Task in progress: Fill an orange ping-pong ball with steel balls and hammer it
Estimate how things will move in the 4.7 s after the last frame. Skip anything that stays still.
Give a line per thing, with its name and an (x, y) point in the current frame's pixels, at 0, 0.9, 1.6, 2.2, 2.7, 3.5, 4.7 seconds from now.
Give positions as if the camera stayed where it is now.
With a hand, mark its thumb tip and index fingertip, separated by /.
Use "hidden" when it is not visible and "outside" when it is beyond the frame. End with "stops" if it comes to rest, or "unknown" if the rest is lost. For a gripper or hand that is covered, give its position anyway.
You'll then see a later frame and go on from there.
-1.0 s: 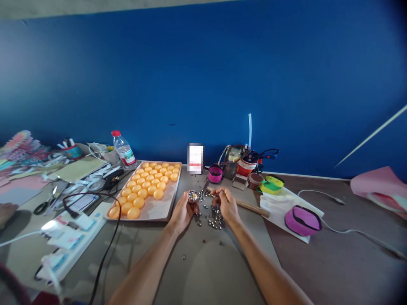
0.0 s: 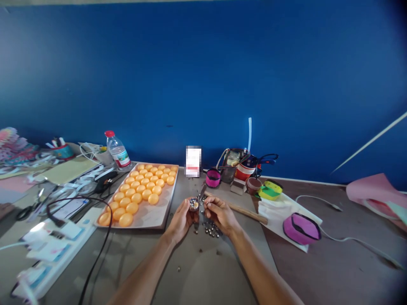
right hand: (207, 203)/(207, 203) (201, 207)/(203, 210) (199, 209)/(201, 212) (199, 209)/(203, 211) (200, 207)/(203, 209) (210, 208)/(209, 205) (210, 202)/(209, 204)

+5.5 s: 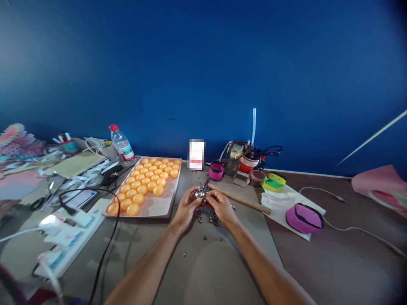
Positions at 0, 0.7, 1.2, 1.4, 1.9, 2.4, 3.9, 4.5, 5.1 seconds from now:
steel-studded ball: (200, 194) (201, 195) (201, 195) (201, 194) (197, 196) (193, 194) (190, 190) stops
wooden-handled hammer: (237, 198) (237, 198) (237, 198) (237, 198) (238, 198) (232, 193) (225, 196) (223, 195) (239, 195)
left hand: (201, 199)/(199, 189) (203, 199)/(200, 190) (205, 201)/(200, 191) (201, 198)/(200, 191) (201, 197)/(197, 191) (195, 193)/(194, 189) (191, 190)/(191, 188) (191, 190)/(189, 186) (187, 188)/(189, 185)
right hand: (206, 197)/(207, 199) (207, 198)/(208, 200) (209, 199)/(208, 200) (209, 196)/(209, 198) (226, 195)/(226, 189) (226, 190)/(223, 184) (224, 192)/(219, 194) (224, 192)/(219, 195) (231, 187)/(229, 188)

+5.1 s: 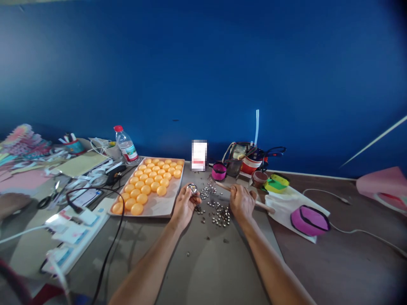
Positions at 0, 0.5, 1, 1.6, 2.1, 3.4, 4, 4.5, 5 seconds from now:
steel-studded ball: (192, 190) (194, 189) (195, 191) (197, 192) (203, 195) (201, 193) (203, 194) stops
left hand: (190, 189)/(192, 186) (193, 189)/(194, 186) (194, 190)/(195, 186) (196, 192)/(197, 187) (200, 194)/(204, 190) (198, 193)/(202, 188) (202, 197)/(202, 188) (205, 199)/(205, 190) (206, 200)/(205, 191)
right hand: (234, 188)/(232, 189) (226, 193)/(228, 195) (214, 205)/(217, 202) (218, 196)/(212, 195) (213, 196)/(208, 196) (215, 194)/(214, 194) (213, 196)/(214, 195) (209, 198)/(210, 199) (208, 199)/(210, 200)

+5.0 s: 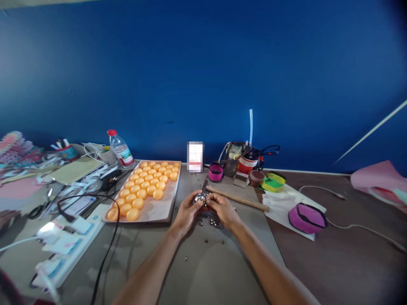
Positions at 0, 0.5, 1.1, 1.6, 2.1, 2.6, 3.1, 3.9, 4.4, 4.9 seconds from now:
right hand: (205, 201)/(207, 203) (205, 202)/(209, 203) (205, 202)/(209, 204) (215, 197)/(212, 195) (211, 205)/(208, 209) (212, 193)/(213, 197) (207, 198)/(208, 199) (205, 201)/(207, 202) (205, 201)/(208, 203) (208, 199)/(211, 201)

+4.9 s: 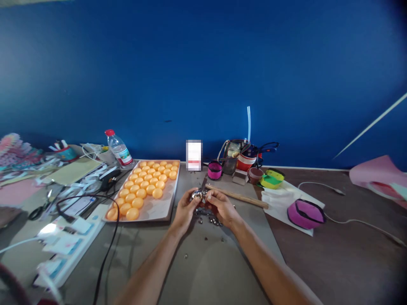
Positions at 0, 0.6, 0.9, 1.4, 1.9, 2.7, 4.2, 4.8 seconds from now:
steel-studded ball: (198, 196) (192, 193) (191, 194) (188, 192) (185, 194) (182, 192) (202, 196) (175, 190)
wooden-handled hammer: (235, 196) (235, 196) (235, 196) (237, 193) (216, 195) (214, 194) (235, 190) (236, 193)
left hand: (199, 198)/(197, 190) (193, 194)/(192, 188) (191, 193)/(190, 185) (187, 191)/(190, 186) (181, 188)/(187, 192) (178, 187)/(185, 191) (200, 198)/(199, 190) (179, 197)/(177, 183)
right hand: (206, 197)/(209, 199) (212, 199)/(209, 200) (220, 194)/(216, 190) (225, 191)/(224, 186) (215, 195)/(212, 193) (215, 195)/(211, 194) (226, 187)/(225, 184) (226, 188)/(225, 186)

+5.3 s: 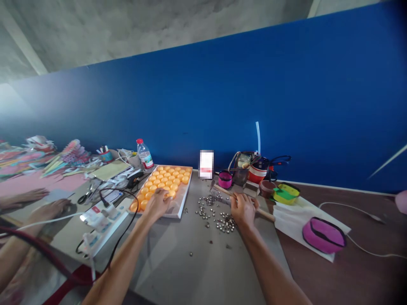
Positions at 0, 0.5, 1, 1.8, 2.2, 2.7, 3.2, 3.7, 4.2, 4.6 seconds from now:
steel-studded ball: (177, 196) (168, 201) (159, 206) stops
left hand: (170, 197)/(170, 195) (175, 195)/(175, 191) (205, 195)/(210, 194) (202, 199)/(209, 196) (200, 197)/(206, 194) (200, 196)/(206, 193) (200, 196)/(206, 195) (201, 195)/(207, 196) (200, 195)/(205, 193) (200, 195)/(205, 189)
right hand: (234, 197)/(233, 195) (235, 196)/(234, 194) (237, 198)/(236, 194) (237, 201)/(236, 197) (225, 200)/(224, 197) (226, 198)/(223, 200) (221, 199)/(218, 201) (229, 197)/(226, 200) (241, 203)/(237, 204) (237, 213)/(241, 206)

